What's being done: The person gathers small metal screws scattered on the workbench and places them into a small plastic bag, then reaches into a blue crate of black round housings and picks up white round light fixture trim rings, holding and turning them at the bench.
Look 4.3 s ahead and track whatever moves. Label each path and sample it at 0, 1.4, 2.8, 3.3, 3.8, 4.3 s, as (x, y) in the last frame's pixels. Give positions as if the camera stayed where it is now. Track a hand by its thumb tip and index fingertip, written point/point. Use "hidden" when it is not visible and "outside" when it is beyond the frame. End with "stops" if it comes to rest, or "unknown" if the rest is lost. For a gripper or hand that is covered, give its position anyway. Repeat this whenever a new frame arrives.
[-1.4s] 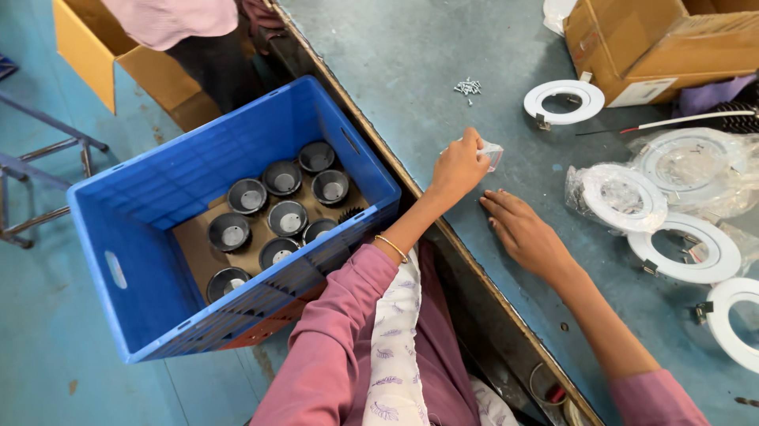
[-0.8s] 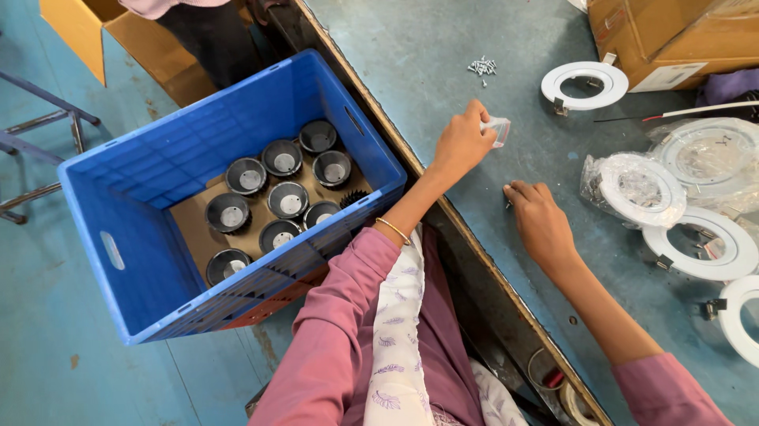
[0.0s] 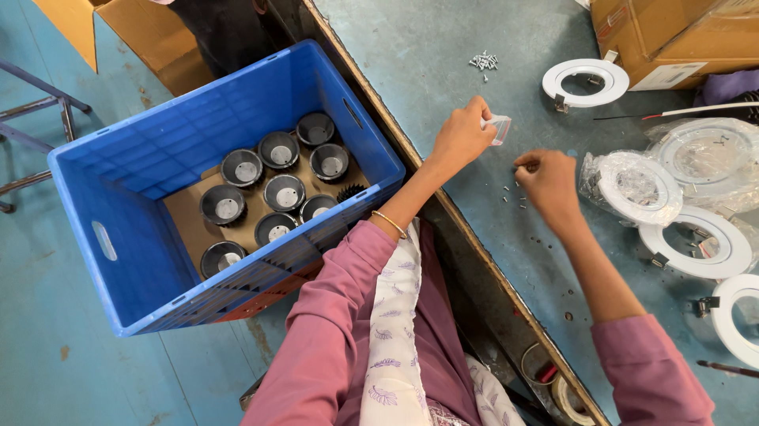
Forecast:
small clear zip bag: (498, 129) (479, 93) (500, 109) (504, 117) (504, 127) (503, 139)
few loose small screws: (514, 195) (514, 195) (521, 196) (521, 174) (510, 116) hidden
left hand: (488, 124)/(482, 114) (472, 88)/(468, 82) (489, 107)/(489, 105) (492, 115)/(492, 112) (501, 116)/(500, 113) (501, 117)/(505, 115)
right hand: (522, 171)/(518, 161) (540, 131)/(543, 119) (525, 208)/(518, 194) (520, 179)/(519, 172) (514, 117)/(512, 107) (533, 139)/(522, 122)

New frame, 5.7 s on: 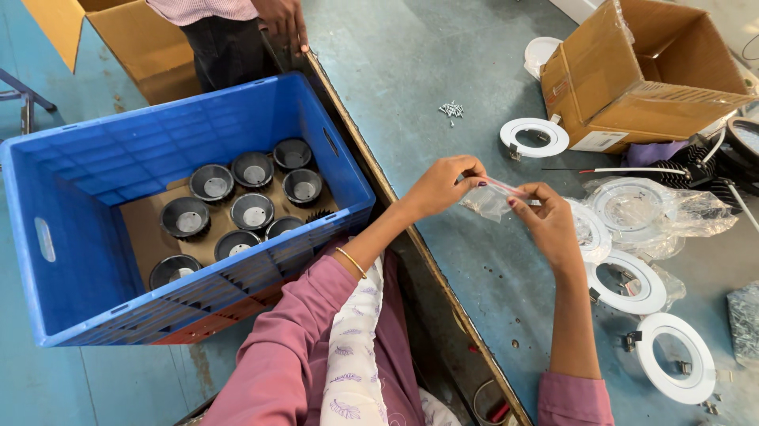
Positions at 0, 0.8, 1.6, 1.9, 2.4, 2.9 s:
small clear zip bag: (489, 200) (486, 197) (417, 221) (411, 248) (394, 302) (245, 176)
left hand: (484, 181)/(479, 177) (475, 181)/(474, 178) (413, 219)/(410, 214) (400, 237)/(398, 234) (387, 291)/(380, 286) (249, 152)/(235, 140)
right hand: (512, 201)/(515, 197) (503, 195)/(503, 190) (434, 211)/(435, 203) (425, 237)/(426, 230) (413, 291)/(415, 289) (429, 281)/(429, 258)

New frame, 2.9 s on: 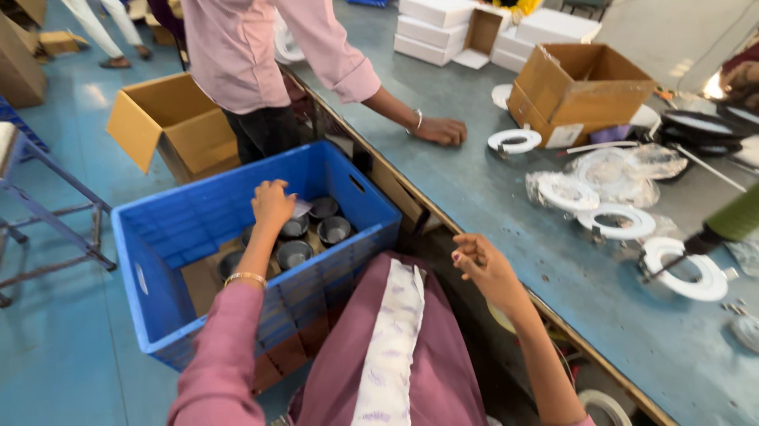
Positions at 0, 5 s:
small clear zip bag: (299, 207) (262, 241)
left hand: (302, 187)/(291, 181) (280, 291)/(268, 272)

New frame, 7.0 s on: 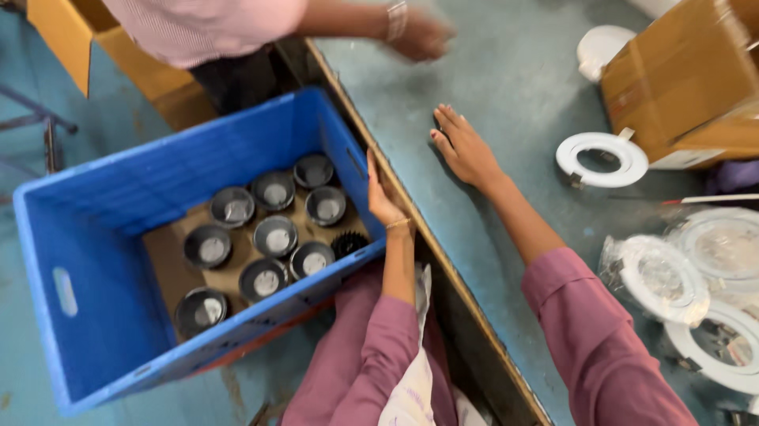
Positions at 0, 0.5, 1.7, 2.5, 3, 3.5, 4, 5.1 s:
pile of small metal screws: hidden hidden hidden hidden hidden (383, 313) hidden (426, 399)
small clear zip bag: hidden (511, 235) (511, 235) (511, 235) (511, 235) (511, 235) (511, 235) (402, 345)
left hand: (372, 174)/(373, 146) (368, 173)/(373, 148) (384, 182)/(376, 159) (382, 194)/(390, 166) (383, 200)/(392, 176) (378, 283)/(396, 275) (519, 297)/(508, 250) (400, 357)/(400, 327)
right hand: (432, 134)/(436, 108) (412, 153)/(415, 131) (433, 178)/(438, 147) (390, 206)/(400, 180) (393, 221)/(389, 200) (421, 292)/(399, 274) (430, 316)/(422, 313) (425, 375)/(413, 377)

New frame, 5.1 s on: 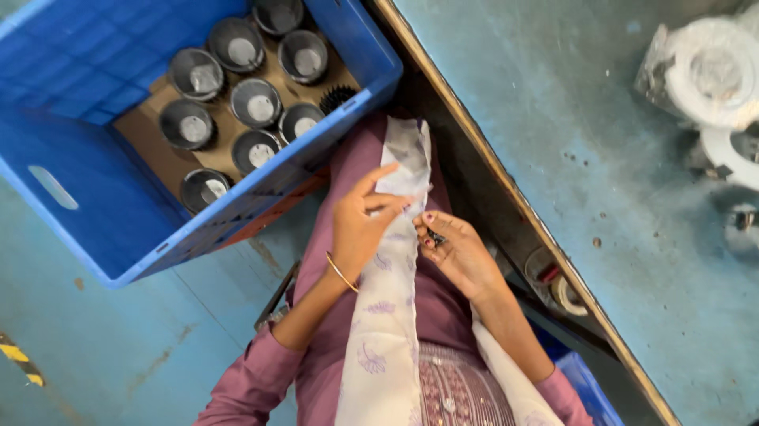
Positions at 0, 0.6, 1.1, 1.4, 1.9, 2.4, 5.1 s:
pile of small metal screws: (434, 237) (424, 220) (416, 229) (431, 219) (417, 229) (416, 228) hidden
small clear zip bag: (403, 189) (396, 191) (389, 213) (396, 217) (401, 216) (386, 216) hidden
left hand: (403, 203)/(401, 174) (402, 208)/(402, 181) (377, 213)/(381, 202) (387, 212)/(385, 204) (401, 217)/(398, 213) (405, 226)/(401, 221) unknown
right hand: (431, 216)/(419, 220) (419, 201)/(412, 210) (407, 216)/(404, 222) (422, 208)/(418, 216) (414, 214)/(405, 218) (416, 219)/(407, 218) (562, 179)/(553, 173)

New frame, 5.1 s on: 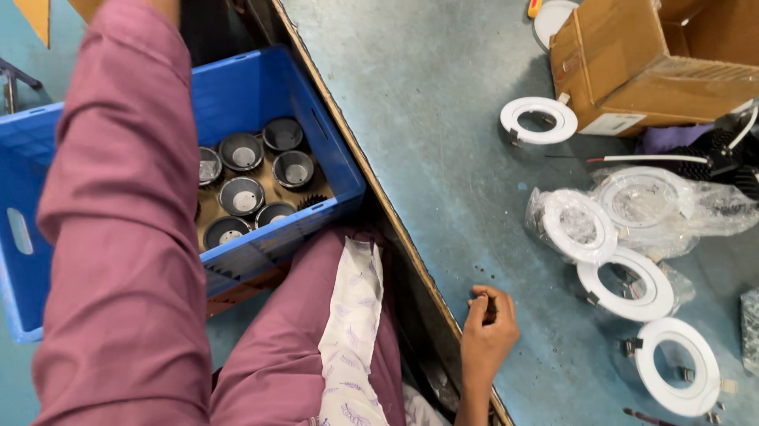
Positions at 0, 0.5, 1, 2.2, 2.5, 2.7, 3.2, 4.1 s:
blue plastic crate: (202, 183) (202, 183) (202, 183) (175, 176) (172, 178) (171, 180) (290, 167) (290, 167)
plastic-wrapped white trim ring: (576, 225) (576, 225) (576, 225) (576, 225) (576, 225) (576, 225) (576, 225) (548, 203)
right hand: (484, 296)/(477, 291) (486, 294)/(479, 289) (503, 304)/(494, 297) (472, 316)/(496, 292) unknown

